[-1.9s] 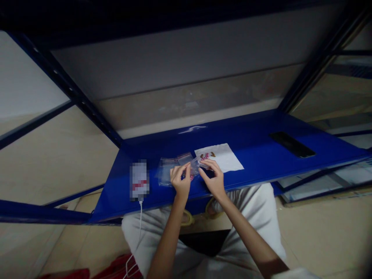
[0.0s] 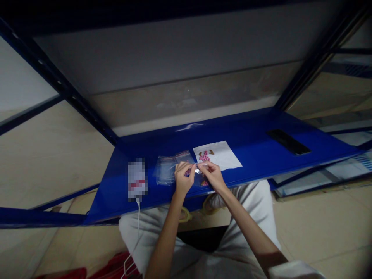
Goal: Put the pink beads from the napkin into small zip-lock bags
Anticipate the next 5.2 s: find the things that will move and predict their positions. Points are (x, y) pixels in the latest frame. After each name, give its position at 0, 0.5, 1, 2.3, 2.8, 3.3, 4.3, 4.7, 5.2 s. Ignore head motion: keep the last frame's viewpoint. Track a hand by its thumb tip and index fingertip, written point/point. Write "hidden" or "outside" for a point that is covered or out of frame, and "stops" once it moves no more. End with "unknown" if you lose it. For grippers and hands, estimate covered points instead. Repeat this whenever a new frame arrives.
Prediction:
small clear zip-lock bag: (199, 175) (200, 176) (199, 175) (199, 176) (198, 176) (195, 170) (182, 162) stops
small clear zip-lock bag: hidden hidden hidden hidden hidden hidden (167, 169) (186, 173) (206, 180)
left hand: (194, 166)/(196, 170) (192, 165)/(195, 172) (192, 165)/(195, 170) (193, 167)/(194, 175) (190, 166)/(193, 175) (176, 166)/(177, 161) (163, 168)/(163, 163) (178, 172)/(180, 169) (201, 174)/(202, 176)
right hand: (199, 166)/(197, 166) (203, 162)/(199, 163) (202, 163)/(201, 167) (200, 165)/(201, 170) (197, 167)/(195, 166) (200, 164)/(198, 163) (189, 160)/(187, 159) (200, 163)/(192, 166) (210, 174)/(206, 174)

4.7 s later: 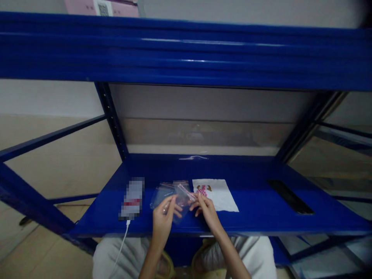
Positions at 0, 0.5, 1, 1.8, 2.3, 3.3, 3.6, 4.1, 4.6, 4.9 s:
small clear zip-lock bag: (181, 201) (200, 216) (198, 217) (207, 218) (202, 217) stops
left hand: (174, 198)/(177, 196) (196, 207)/(197, 210) (193, 207)/(189, 206) (205, 209)/(203, 224) (204, 210)/(204, 220) (204, 213)/(206, 222) (205, 214)/(207, 223) (202, 211)/(204, 221) stops
right hand: (196, 195)/(188, 196) (205, 209)/(200, 209) (206, 214)/(202, 210) (207, 215)/(206, 220) (205, 217)/(203, 221) (205, 219)/(205, 221) (206, 219)/(206, 222) (203, 223)/(204, 224) (204, 218)/(201, 215) (205, 216)/(202, 218)

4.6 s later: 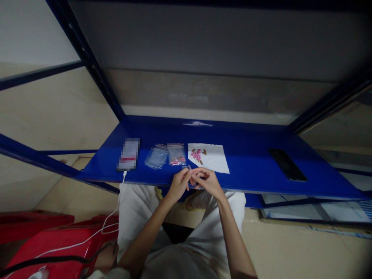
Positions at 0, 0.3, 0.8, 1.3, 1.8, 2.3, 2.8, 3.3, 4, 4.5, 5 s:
left hand: (192, 171)/(192, 178) (192, 171)/(192, 178) (194, 174)/(193, 181) (193, 173)/(193, 180) (189, 172)/(189, 183) (190, 175)/(188, 183) (186, 176)/(185, 181) (190, 174)/(190, 178) (201, 185)/(201, 166) (199, 182)/(201, 164) (195, 177)/(199, 164)

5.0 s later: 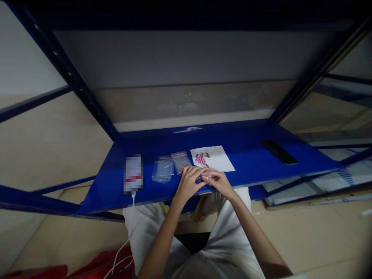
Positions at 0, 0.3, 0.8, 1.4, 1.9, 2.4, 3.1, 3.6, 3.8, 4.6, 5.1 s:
left hand: (207, 181)/(208, 168) (207, 181)/(207, 166) (208, 181)/(205, 166) (209, 185)/(207, 169) (211, 187)/(209, 172) (212, 189)/(210, 173) (209, 184)/(205, 169) (210, 184)/(206, 170) (208, 181)/(205, 169) stops
right hand: (204, 178)/(200, 175) (208, 176)/(204, 172) (209, 161)/(207, 159) (207, 161)/(207, 160) (208, 162)/(207, 160) (208, 162)/(207, 161) (211, 173)/(209, 172) (207, 176)/(203, 176) (213, 164)/(210, 164) (206, 162)/(207, 163) (207, 170)/(206, 169)

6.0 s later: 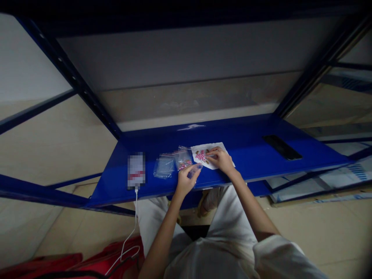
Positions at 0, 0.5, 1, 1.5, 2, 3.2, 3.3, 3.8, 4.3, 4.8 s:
left hand: (199, 170)/(201, 165) (191, 165)/(197, 165) (201, 172)/(198, 161) (201, 173)/(199, 162) (192, 167)/(198, 167) (196, 169)/(196, 161) (198, 170)/(197, 163) (188, 166)/(194, 164) (194, 166)/(194, 166) (196, 169)/(194, 170)
right hand: (207, 156)/(206, 155) (205, 157)/(205, 155) (199, 167)/(198, 165) (196, 168)/(195, 170) (208, 157)/(206, 155) (197, 163)/(198, 162) (197, 165)/(199, 164) (208, 156)/(206, 155) (204, 158)/(206, 158) (195, 167)/(195, 165)

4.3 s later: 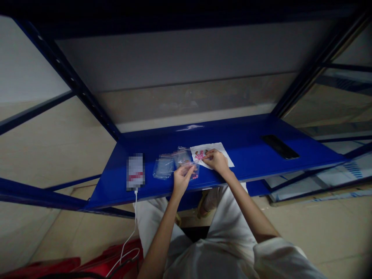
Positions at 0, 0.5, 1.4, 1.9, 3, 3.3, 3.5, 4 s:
small clear zip-lock bag: (192, 170) (193, 172) (190, 172) (195, 178) (195, 181) (195, 181) (194, 177) (195, 173)
left hand: (194, 167)/(194, 167) (196, 170)/(194, 171) (190, 166)/(192, 165) (197, 169)/(196, 171) (202, 174)/(199, 176) (200, 172)/(199, 174) (193, 167)/(197, 169) (192, 165)/(193, 162)
right hand: (204, 159)/(205, 159) (194, 167)/(195, 165) (206, 156)/(206, 155) (207, 163)/(208, 164) (196, 174)/(194, 176) (196, 172)/(195, 176) (196, 162)/(193, 158) (196, 163)/(194, 164)

